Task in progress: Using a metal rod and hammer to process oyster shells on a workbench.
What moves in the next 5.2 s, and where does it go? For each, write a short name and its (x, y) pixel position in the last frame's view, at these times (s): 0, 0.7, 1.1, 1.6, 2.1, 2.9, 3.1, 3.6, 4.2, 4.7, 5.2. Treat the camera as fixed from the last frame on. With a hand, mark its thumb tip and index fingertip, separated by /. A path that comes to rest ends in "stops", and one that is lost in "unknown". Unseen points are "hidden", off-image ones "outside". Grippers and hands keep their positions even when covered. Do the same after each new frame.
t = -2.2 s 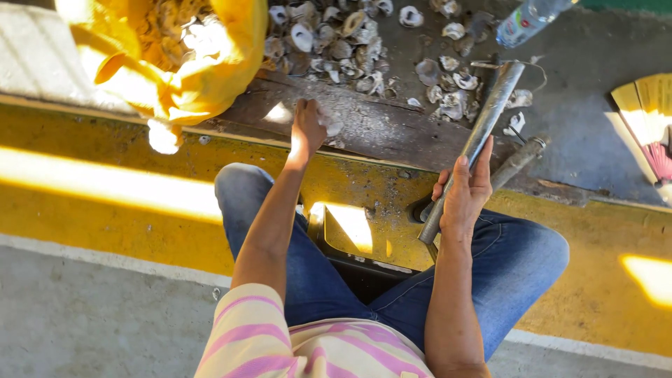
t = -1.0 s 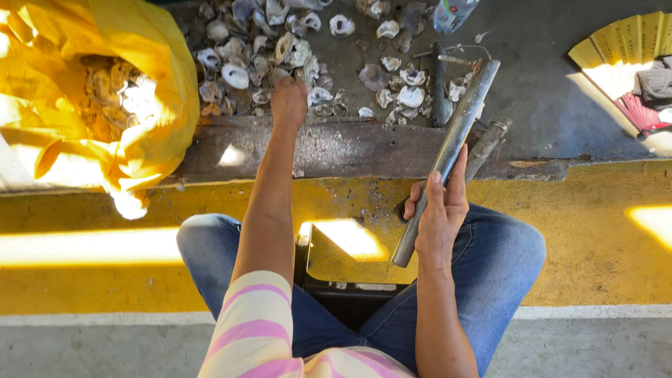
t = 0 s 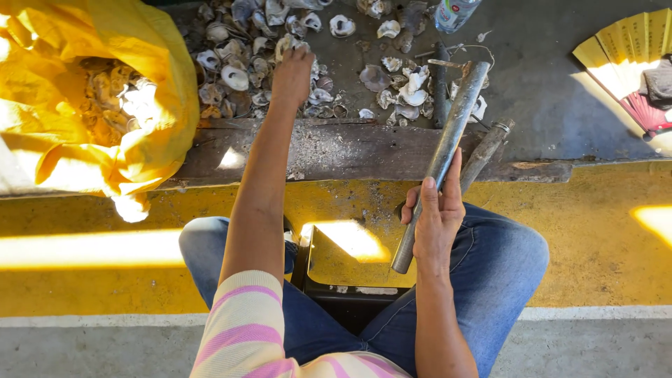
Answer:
metal rod with spike: (440, 167) (442, 173) (424, 185) (431, 173) (419, 176) (349, 233) (352, 228) (343, 227) (338, 222) (332, 216) (317, 230)
large white oyster shell: (291, 45) (291, 45) (291, 45) (291, 45) (309, 57) (294, 162) (295, 167) (287, 167) (279, 161) (274, 171) (275, 160)
small white shell piece: hidden (296, 101) (312, 128) hidden hidden hidden hidden hidden hidden hidden hidden
left hand: (302, 72)/(311, 55) (286, 94)/(295, 102) (304, 113)/(312, 134) (295, 69)/(291, 52) (289, 68)/(288, 64) (289, 155)/(294, 161) (289, 152)/(289, 161) (288, 159)/(287, 162) (281, 153)/(280, 159) (283, 159)/(277, 170) (287, 155)/(282, 164)
right hand: (427, 179)/(459, 150) (425, 186)/(457, 154) (413, 197)/(442, 163) (419, 184)/(449, 155) (407, 188)/(431, 157) (347, 242)/(352, 210) (348, 241)/(355, 209) (340, 234)/(344, 204) (337, 237)/(343, 206) (334, 229)/(338, 200) (329, 234)/(328, 213)

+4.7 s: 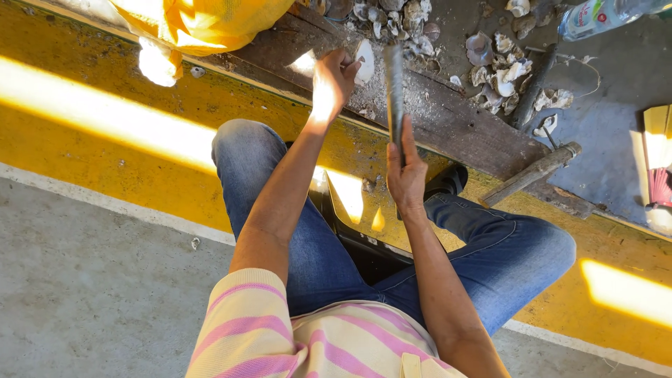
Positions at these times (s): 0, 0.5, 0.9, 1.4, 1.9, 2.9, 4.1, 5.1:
metal rod with spike: (397, 131) (390, 133) (399, 135) (402, 128) (396, 134) (382, 123) (386, 141) (385, 142)
large white oyster shell: (363, 62) (368, 52) (370, 55) (365, 60) (368, 57) (362, 46) (370, 62) (362, 69)
left hand: (358, 63)/(348, 71) (362, 61)/(354, 68) (359, 67)/(358, 54) (353, 57)/(347, 61) (351, 72)/(357, 66) (350, 77)/(354, 64) (352, 78)/(360, 69) (342, 73)/(352, 63)
right hand: (393, 145)/(411, 117) (397, 143)/(414, 118) (396, 139)/(411, 113) (395, 144)/(411, 116) (390, 144)/(407, 116) (379, 150)/(395, 122) (379, 143)/(396, 116) (377, 150)/(397, 121)

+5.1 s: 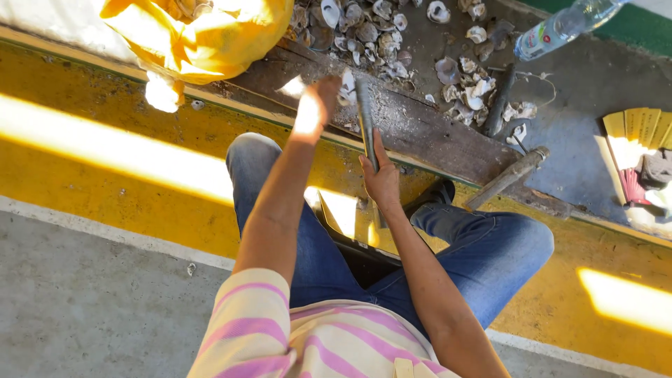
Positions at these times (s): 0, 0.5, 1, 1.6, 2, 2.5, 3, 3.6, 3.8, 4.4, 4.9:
metal rod with spike: (371, 151) (418, 144) (471, 152) (480, 152) (482, 148) (427, 155) (365, 157) (361, 159) (374, 144) (363, 158) (362, 158)
large white oyster shell: (346, 86) (368, 55) (336, 44) outside hidden hidden hidden hidden hidden hidden hidden
small dark oyster shell: hidden hidden hidden hidden (367, 31) (340, 89) (325, 92) (331, 97) stops
left hand: (329, 91)/(338, 82) (346, 61)/(351, 63) (315, 50)/(320, 49) (356, 27)/(363, 21) (374, 53)/(376, 54) (337, 94)/(341, 89) (322, 92)/(320, 85) (324, 91)/(325, 93) (324, 90)/(323, 93) (330, 93)/(330, 93) (327, 95)/(329, 98)
right hand: (364, 158)/(381, 131) (407, 161)/(421, 131) (465, 153)/(487, 133) (478, 147)/(498, 134) (476, 145)/(496, 132) (421, 161)/(440, 135) (360, 163)/(373, 137) (361, 161)/(372, 134) (368, 164)/(380, 138) (359, 160)/(371, 137) (358, 164)/(372, 139)

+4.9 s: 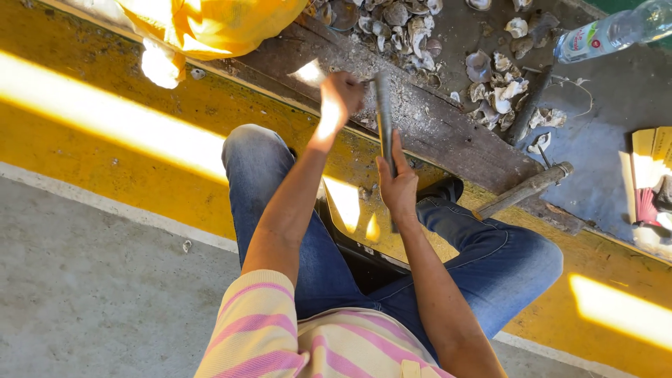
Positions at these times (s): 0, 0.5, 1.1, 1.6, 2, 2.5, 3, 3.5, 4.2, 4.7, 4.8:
metal rod with spike: (387, 151) (410, 150) (476, 136) (483, 114) (484, 99) (483, 105) (435, 125) (388, 136) (382, 128) (382, 131) (382, 136)
small dark oyster shell: (360, 84) (382, 74) (374, 43) hidden hidden hidden hidden hidden hidden hidden hidden
small gray-white oyster shell: hidden hidden hidden hidden hidden (387, 8) (364, 75) (357, 75) (354, 70) (353, 69) (352, 62)
left hand: (355, 82)/(356, 86) (374, 77)/(379, 81) (364, 39)/(368, 42) outside (367, 14)/outside (387, 4)/(381, 12) (356, 65)/(357, 65) (347, 69)/(344, 71) stops
right hand: (384, 158)/(400, 133) (404, 160)/(420, 135) (459, 151)/(487, 123) (473, 124)/(501, 101) (474, 109)/(499, 90) (472, 116)/(495, 96) (429, 136)/(448, 110) (384, 142)/(399, 117) (377, 138)/(391, 113) (374, 140)/(391, 113) (376, 134)/(394, 110)

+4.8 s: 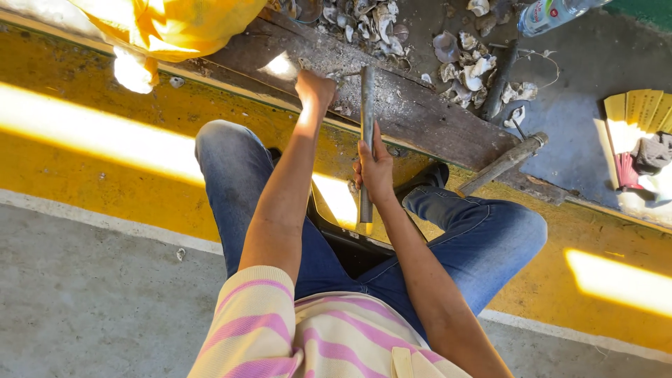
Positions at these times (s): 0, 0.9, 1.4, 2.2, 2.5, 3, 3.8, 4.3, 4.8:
metal rod with spike: (366, 147) (367, 154) (369, 149) (390, 145) (403, 130) (411, 135) (474, 155) (513, 162) (472, 136)
small gray-white oyster shell: (333, 78) (332, 77) (332, 77) (352, 53) hidden hidden hidden hidden hidden
left hand: (329, 85)/(329, 86) (348, 89)/(341, 80) (334, 85)/(333, 81) (353, 63)/(349, 56) (356, 53)/(354, 52) (363, 42)/(364, 48) (352, 55)/(351, 53) (287, 77)/(267, 66) (337, 97)/(336, 86)
right hand: (360, 145)/(376, 120) (368, 144)/(377, 130) (360, 152)/(374, 126) (381, 150)/(401, 119) (392, 152)/(414, 121) (404, 163)/(428, 131) (457, 171)/(475, 144) (492, 171)/(510, 144) (456, 139)/(467, 114)

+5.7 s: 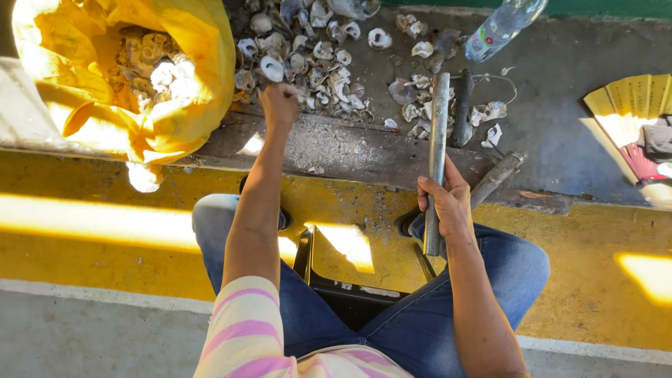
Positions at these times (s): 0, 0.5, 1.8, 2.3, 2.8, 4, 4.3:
metal rod with spike: (437, 164) (355, 185) (339, 193) (340, 194) (348, 196) (428, 163) (431, 147)
small gray oyster shell: (297, 94) (303, 136) (308, 140) (308, 142) (305, 137) hidden hidden
left hand: (294, 99)/(296, 92) (293, 134)/(296, 127) (303, 135)/(299, 135) (306, 135)/(301, 137) (307, 137)/(305, 132) (275, 92)/(260, 68) (315, 93)/(319, 81)
right hand: (420, 182)/(435, 152) (350, 202)/(357, 172) (336, 203)/(343, 175) (337, 201)/(342, 174) (344, 204)/(352, 176) (417, 168)/(442, 142) (421, 150)/(445, 128)

